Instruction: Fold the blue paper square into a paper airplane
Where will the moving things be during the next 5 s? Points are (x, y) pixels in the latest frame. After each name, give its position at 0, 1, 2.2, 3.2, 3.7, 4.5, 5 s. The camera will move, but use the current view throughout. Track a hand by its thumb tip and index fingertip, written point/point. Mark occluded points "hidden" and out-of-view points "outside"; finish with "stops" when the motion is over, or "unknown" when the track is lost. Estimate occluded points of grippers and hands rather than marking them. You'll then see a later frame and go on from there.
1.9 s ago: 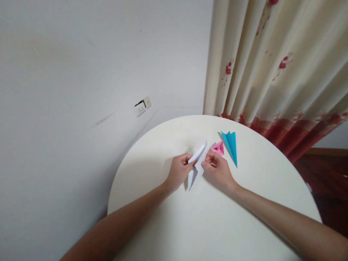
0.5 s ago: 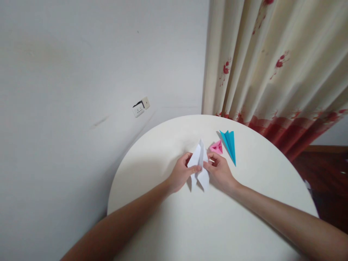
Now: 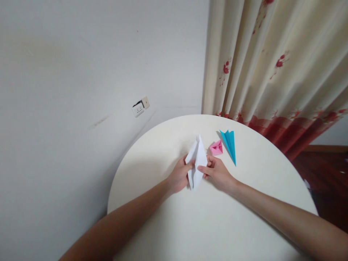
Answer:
white origami paper: (197, 161) (201, 160) (199, 160) (197, 154) (189, 151) (201, 147) (203, 146)
left hand: (200, 161)/(201, 156) (196, 161)/(192, 146) (193, 159)/(193, 161) (182, 149)/(180, 153) (181, 149)/(177, 153) (192, 156)/(188, 148) (199, 160)/(195, 145)
right hand: (197, 168)/(202, 166) (204, 158)/(204, 168) (203, 161)/(207, 156) (211, 154)/(214, 140) (205, 161)/(203, 155) (205, 158)/(206, 163) (204, 159)/(205, 164)

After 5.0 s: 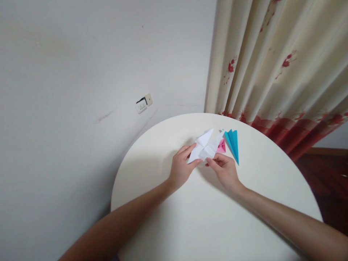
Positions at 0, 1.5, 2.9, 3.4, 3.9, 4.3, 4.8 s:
white origami paper: (206, 145) (197, 148) (179, 152) (169, 149) (161, 145) stops
pink origami paper: (221, 146) (221, 146) (218, 150) (220, 149) (219, 148) (212, 153) (205, 158)
left hand: (201, 159)/(198, 144) (182, 144)/(184, 148) (169, 147)/(167, 142) (179, 150)/(177, 142) (170, 144)/(172, 135) (199, 157)/(199, 150) (199, 160)/(202, 161)
right hand: (206, 158)/(207, 163) (203, 169)/(200, 170) (221, 143)/(223, 140) (233, 142)/(230, 139) (227, 145)/(223, 145) (218, 149)/(215, 152) (215, 153)/(214, 157)

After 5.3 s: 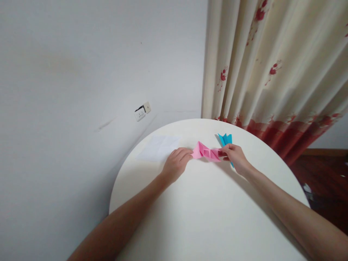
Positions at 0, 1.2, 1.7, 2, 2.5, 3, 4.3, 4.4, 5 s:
pink origami paper: (206, 152) (201, 159) (199, 160) (204, 161) (203, 163) (199, 156) (205, 161) (204, 161) (194, 152)
left hand: (190, 158)/(194, 159) (195, 164)/(199, 157) (192, 161)/(195, 159) (189, 160)/(195, 160) (186, 158)/(192, 163) (191, 165)/(197, 166) (197, 157)/(195, 161) (194, 156)/(192, 159) (184, 152)/(181, 157)
right hand: (219, 149)/(223, 152) (212, 152)/(215, 154) (201, 166)/(203, 150) (202, 163)/(198, 151) (205, 164)/(198, 153) (206, 156)/(207, 155) (210, 151)/(214, 147) (208, 152)/(210, 150) (208, 164)/(203, 153)

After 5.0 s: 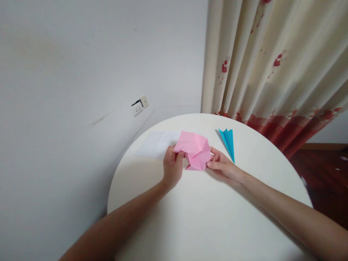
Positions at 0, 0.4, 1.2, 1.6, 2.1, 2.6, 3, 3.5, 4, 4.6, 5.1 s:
pink origami paper: (194, 149) (199, 153) (200, 154) (203, 152) (206, 152) (202, 139) (199, 146) (199, 150) (196, 151) (186, 146) (158, 138)
left hand: (183, 150)/(180, 155) (188, 150)/(185, 154) (187, 152)/(183, 155) (184, 146)/(190, 145) (198, 160)/(197, 159) (181, 147)/(176, 148) (184, 149)/(179, 144) (185, 149)/(179, 143) (174, 144)/(171, 138) (168, 144)/(167, 134) (152, 128)/(156, 122)
right hand: (209, 163)/(203, 151) (211, 147)/(211, 145) (214, 145)/(217, 140) (215, 145)/(219, 138) (213, 146)/(213, 144) (218, 143)/(219, 145) (223, 139)/(215, 143) (214, 147)/(211, 147) unknown

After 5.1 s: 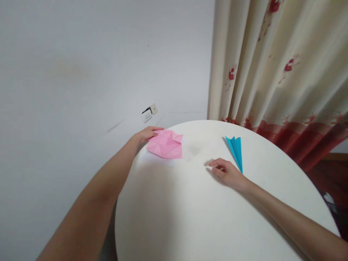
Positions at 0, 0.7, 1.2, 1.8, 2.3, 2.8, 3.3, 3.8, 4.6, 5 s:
pink origami paper: (165, 144) (185, 144) (212, 171) (210, 167) (190, 157) (162, 151) (163, 150) (164, 145) stops
blue origami paper: (236, 150) (236, 150) (236, 150) (236, 150) (236, 150) (236, 150) (236, 150) (235, 150) (198, 161) (201, 158)
left hand: (160, 135)/(164, 129) (175, 141)/(180, 126) (198, 158)/(183, 140) (195, 165)/(189, 147) (179, 155)/(175, 137) (157, 150)/(159, 133) (177, 152)/(176, 143) (178, 143)/(176, 137) (203, 164)/(204, 171) (200, 162)/(203, 169)
right hand: (211, 168)/(209, 168) (208, 164)/(211, 151) (228, 152)/(227, 162) (226, 153)/(221, 154) (219, 157)/(219, 151) (216, 159)/(213, 158) (215, 161)/(211, 162) (237, 149)/(237, 150) (205, 167)/(206, 161) (209, 165)/(214, 170)

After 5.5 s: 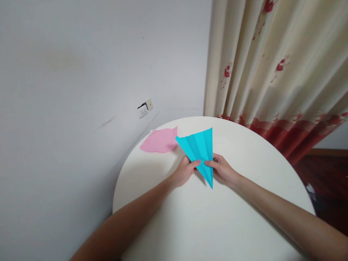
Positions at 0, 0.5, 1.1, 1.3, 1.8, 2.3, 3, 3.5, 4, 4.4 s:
blue origami paper: (200, 152) (210, 149) (207, 147) (203, 149) (204, 154) (204, 149) (204, 146) (198, 141) (203, 139) (202, 140)
left hand: (202, 161)/(202, 156) (203, 164)/(196, 166) (200, 159)/(200, 150) (198, 156)/(197, 146) (199, 160)/(201, 153) (197, 155)/(198, 150) (194, 152)/(195, 147) (187, 145)/(184, 141) (194, 158)/(192, 156) (191, 154)/(187, 153)
right hand: (204, 162)/(201, 159) (207, 158)/(205, 154) (208, 155)/(206, 149) (208, 156)/(206, 149) (211, 153)/(211, 149) (212, 150)/(209, 144) (212, 151)/(209, 143) (212, 153)/(213, 149) (215, 150)/(220, 152) (213, 152)/(218, 154)

